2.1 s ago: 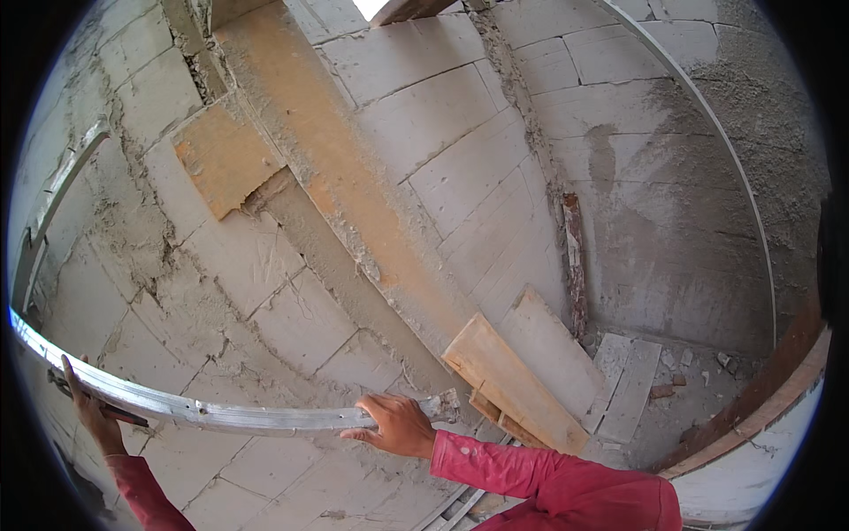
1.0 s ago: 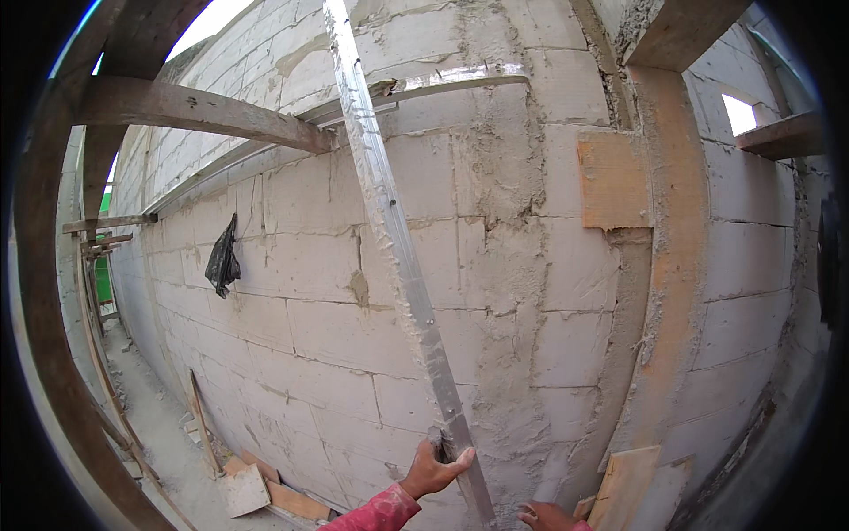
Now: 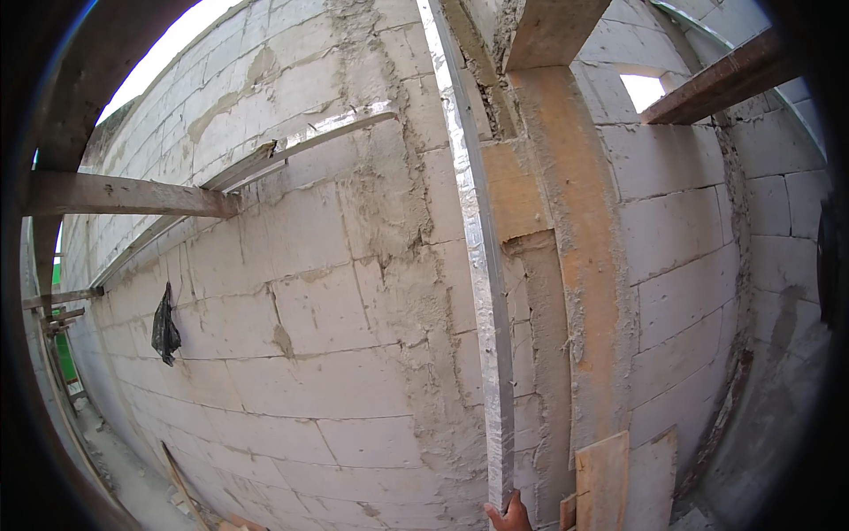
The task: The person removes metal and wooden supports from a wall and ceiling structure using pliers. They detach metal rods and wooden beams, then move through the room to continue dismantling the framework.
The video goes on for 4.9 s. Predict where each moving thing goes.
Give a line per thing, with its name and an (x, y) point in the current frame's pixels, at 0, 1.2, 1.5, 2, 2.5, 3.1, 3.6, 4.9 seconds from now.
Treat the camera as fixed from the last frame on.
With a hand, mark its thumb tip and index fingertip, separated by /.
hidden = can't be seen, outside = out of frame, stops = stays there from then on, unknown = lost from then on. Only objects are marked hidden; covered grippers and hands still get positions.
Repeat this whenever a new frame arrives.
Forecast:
wide mortar-stained metal channel: (486, 259) (479, 330) stops
metal bar with rust spot: (228, 175) (228, 175) (183, 214) (200, 174) (326, 66) (303, 300) (402, 351) (556, 317)
pincer pliers with red handles: hidden hidden outside outside (305, 486) (258, 320) (380, 476) outside
left hand: outside outside outside/(380, 522) outside (307, 478)/(319, 479) (249, 294)/(285, 279) (399, 471)/(396, 459) outside
right hand: (483, 507)/(497, 485) (424, 321)/(435, 314) (279, 147)/(264, 129) (308, 99)/(305, 83) (463, 61)/(472, 36) (475, 514)/(500, 507) (406, 435)/(437, 395) (480, 520)/(493, 517)

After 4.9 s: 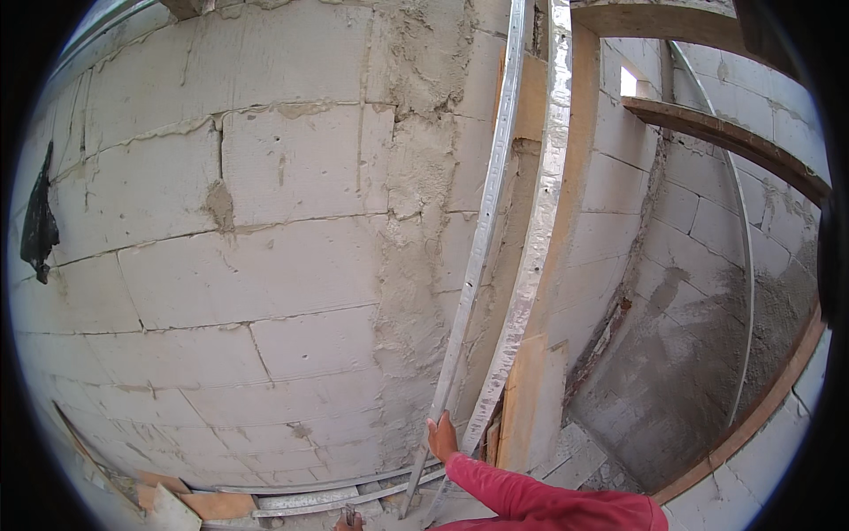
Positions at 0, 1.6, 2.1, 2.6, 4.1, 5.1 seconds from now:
metal bar with rust spot: (486, 219) (535, 107) stops
shiny wide metal channel: hidden outside hidden hidden (361, 72) outside
pincer pliers with red handles: (349, 516) (302, 492) (226, 363) (183, 76) (358, 32) (383, 71)
left hand: (361, 516)/(353, 502) (309, 487)/(312, 489) (229, 356)/(236, 353) (190, 32)/(217, 41) outside (455, 66)/(325, 24)
right hand: (428, 421)/(437, 416) outside unknown

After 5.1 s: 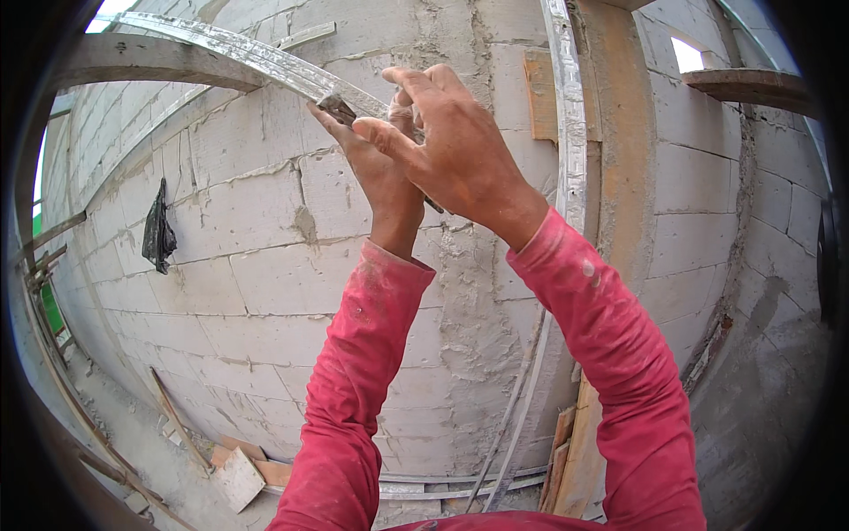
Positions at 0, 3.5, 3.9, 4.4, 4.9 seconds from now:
shiny wide metal channel: (259, 57) (417, 242) (418, 253) (444, 247) (374, 207)
pincer pliers with red handles: (358, 126) (621, 368) (615, 368) (635, 361) (623, 370)
short piece of tie wire: hidden (594, 389) (574, 389) (609, 393) (600, 408)
left hand: (403, 107)/(317, 103) (579, 389)/(579, 376) (573, 392)/(570, 395) (608, 387)/(612, 391) (600, 408)/(597, 413)
right hand: (374, 129)/(396, 94) (617, 375)/(615, 361) (617, 376)/(613, 363) (633, 372)/(631, 359) (622, 380)/(618, 370)

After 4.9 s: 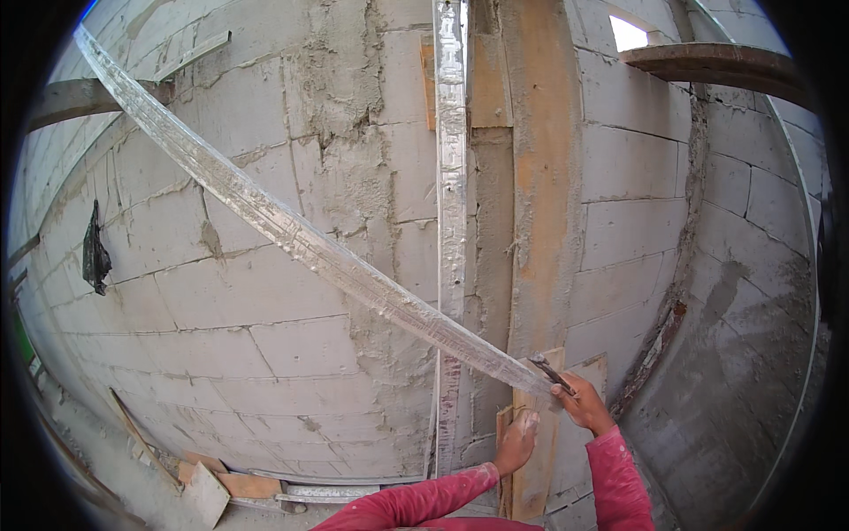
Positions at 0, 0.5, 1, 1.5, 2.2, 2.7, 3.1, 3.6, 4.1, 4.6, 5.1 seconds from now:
shiny wide metal channel: (272, 219) (275, 244) (256, 206) (211, 241) (184, 216) (389, 178) (364, 160) (476, 167) (493, 265) (458, 376) (458, 376)
pincer pliers with red handles: (554, 377) (551, 393) (562, 396) hidden hidden (503, 348) (357, 303) (432, 389) (439, 411) (398, 481) (383, 502)
short piece of tie wire: (533, 416) (520, 433) (488, 454) hidden hidden hidden hidden hidden (338, 478) (372, 494) (366, 520)
left hand: (533, 416)/(532, 421) (523, 436)/(523, 444) (473, 462)/(484, 462) (241, 287)/(254, 285) (286, 419)/(302, 415) (405, 450)/(402, 453) (434, 458)/(427, 458) (407, 475)/(404, 468) (335, 476)/(343, 472) (362, 496)/(379, 493) (365, 520)/(375, 518)
right hand: (552, 389)/(550, 376) (544, 404)/(540, 393) (553, 401)/(552, 390) (504, 445)/(500, 440) (500, 444)/(501, 445) (453, 354)/(466, 343) (324, 329)/(352, 294) (406, 396)/(426, 379) (419, 420)/(440, 404) (380, 494)/(387, 488) (370, 516)/(376, 513)

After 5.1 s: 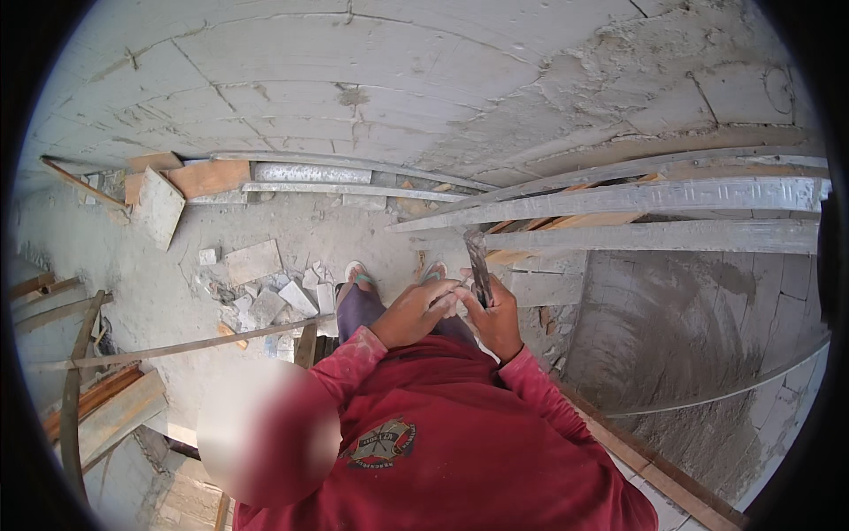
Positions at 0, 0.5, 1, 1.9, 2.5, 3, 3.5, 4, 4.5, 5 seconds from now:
pincer pliers with red handles: (479, 269) (486, 240) hidden hidden hidden hidden hidden (571, 44) hidden (756, 131)
left hand: (453, 299)/(457, 290) (404, 237)/(406, 215) (287, 182)/(290, 166) (268, 272)/(247, 260) (229, 225)/(231, 211) unknown
right hand: (460, 291)/(461, 281) (477, 251)/(471, 244) unknown

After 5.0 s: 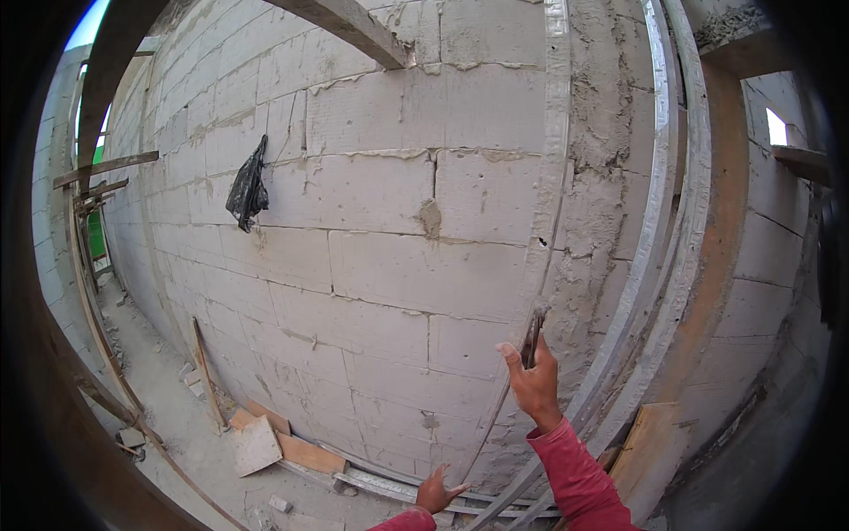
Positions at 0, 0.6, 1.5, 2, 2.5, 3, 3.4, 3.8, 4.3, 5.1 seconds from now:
thin metal bar: (549, 206) (586, 184) (585, 306) (562, 391) (537, 437) (537, 437) (537, 437) hidden hidden hidden
pincer pliers with red handles: (532, 339) (508, 428) (555, 451) (574, 431) (520, 486) (433, 510) outside outside outside outside
left hand: (465, 480)/(448, 464) (536, 371)/(524, 358) (535, 422)/(525, 415) (537, 433)/(522, 429) outside outside outside outside outside outside
right hand: (504, 346)/(513, 340) (498, 439)/(507, 425) (544, 461)/(541, 442) (564, 436)/(553, 422) (514, 493)/(502, 488) (438, 520)/(429, 520) outside outside outside outside

